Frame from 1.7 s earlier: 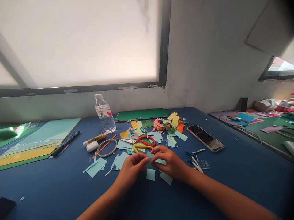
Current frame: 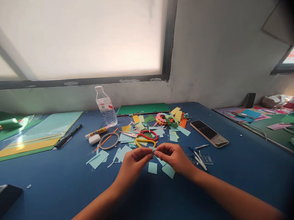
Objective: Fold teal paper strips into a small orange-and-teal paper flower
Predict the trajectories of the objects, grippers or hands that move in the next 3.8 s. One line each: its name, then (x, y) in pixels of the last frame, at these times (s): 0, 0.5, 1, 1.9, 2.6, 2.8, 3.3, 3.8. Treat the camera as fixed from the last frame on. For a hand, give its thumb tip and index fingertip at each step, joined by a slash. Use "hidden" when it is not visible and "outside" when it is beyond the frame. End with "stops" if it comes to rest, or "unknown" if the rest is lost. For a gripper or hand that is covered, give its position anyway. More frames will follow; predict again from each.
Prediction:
small teal paper piece: (153, 150) (154, 151) (153, 153) (154, 154) (152, 157) (153, 157) (153, 155) (152, 154)
right hand: (154, 153)/(154, 155) (154, 154)/(154, 155) (153, 156)/(154, 159) (156, 153)/(156, 152) (158, 159)/(156, 164) (156, 161)/(155, 162) (154, 158)/(157, 159) (185, 136)/(186, 123)

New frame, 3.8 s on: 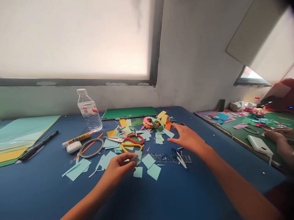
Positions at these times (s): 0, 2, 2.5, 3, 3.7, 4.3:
small teal paper piece: (137, 159) hidden (139, 163) (135, 156) (138, 165) (140, 161)
black smartphone in a case: (182, 125) (43, 176) (52, 156) stops
right hand: (169, 139)/(171, 127) outside unknown

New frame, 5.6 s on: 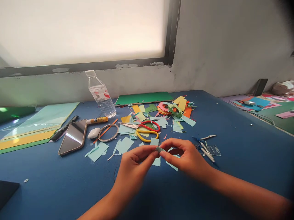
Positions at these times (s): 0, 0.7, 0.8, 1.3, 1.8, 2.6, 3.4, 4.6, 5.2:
small teal paper piece: (159, 150) (163, 154) (163, 159) (160, 157) (160, 158) (163, 158) (163, 151) (160, 157) (156, 160)
left hand: (160, 154)/(160, 150) (155, 146)/(157, 148) (160, 153)/(162, 159) (161, 160)/(162, 164) (158, 162)/(160, 166) (161, 164)/(167, 166) (156, 159)/(162, 153) (161, 157)/(158, 155) (150, 161)/(154, 162)
right hand: (160, 154)/(160, 152) (174, 148)/(168, 152) (177, 157)/(168, 159) (166, 158)/(162, 159) (166, 160)/(164, 166) (170, 160)/(164, 162) (164, 151)/(163, 159) (164, 158)/(160, 153) (161, 161)/(157, 162)

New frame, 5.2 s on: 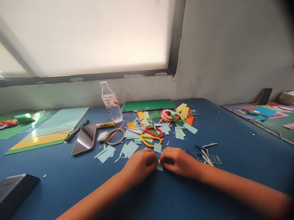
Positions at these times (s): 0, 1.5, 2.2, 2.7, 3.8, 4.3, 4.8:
small teal paper piece: (159, 164) (158, 149) (157, 147) (157, 147) (156, 142) (157, 143) (157, 147)
left hand: (153, 164)/(158, 166) (156, 146)/(157, 149) (154, 146)/(155, 146) (156, 148)/(159, 149) (157, 143)/(159, 139) (157, 143)/(159, 141) (157, 147)/(158, 150)
right hand: (164, 164)/(160, 166) (160, 147)/(158, 150) (162, 146)/(162, 149) (161, 147)/(159, 149) (159, 145)/(156, 140) (157, 145)/(157, 143) (159, 145)/(159, 148)

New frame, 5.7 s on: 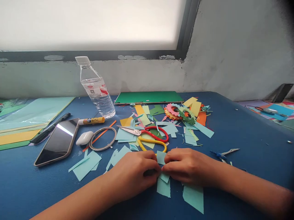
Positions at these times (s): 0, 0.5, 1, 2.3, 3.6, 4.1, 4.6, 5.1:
small teal paper piece: (164, 175) (165, 176) (165, 176) (165, 175) (161, 168) stops
left hand: (155, 174)/(161, 177) (155, 176)/(158, 180) (157, 185)/(156, 184) (158, 182)/(157, 182) (157, 185)/(157, 183) (155, 190)/(158, 183) (157, 187)/(154, 185) (154, 188)/(159, 186)
right hand: (168, 171)/(166, 176) (170, 172)/(170, 178) (169, 171)/(170, 177) (173, 177)/(167, 175) (164, 166)/(162, 169) (166, 168)/(165, 170) (165, 169)/(163, 167) (167, 167)/(167, 164)

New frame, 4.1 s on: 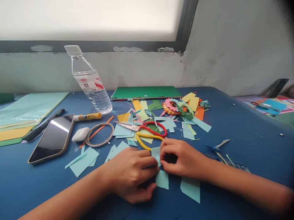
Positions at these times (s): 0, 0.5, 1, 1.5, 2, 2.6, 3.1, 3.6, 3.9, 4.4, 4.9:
small teal paper piece: (159, 162) (160, 161) (159, 162) (159, 161) (158, 162) (166, 170) (165, 169) (162, 172) stops
left hand: (153, 184)/(156, 177) (155, 181)/(152, 179) (152, 182)/(157, 179) (152, 178)/(156, 177) (154, 169)/(161, 164) (157, 171)/(160, 173) (158, 175)/(159, 181) (157, 168)/(157, 175) (153, 170)/(158, 175) (153, 176)/(159, 175) (153, 180)/(160, 176)
right hand: (164, 162)/(162, 165) (163, 163)/(161, 162) (165, 161)/(164, 158) (165, 162)/(161, 163) (164, 164)/(161, 164) (176, 169)/(172, 174) (172, 167)/(165, 171) (166, 167)/(163, 172) (170, 168)/(166, 179) (173, 172)/(169, 179) (172, 174)/(172, 181)

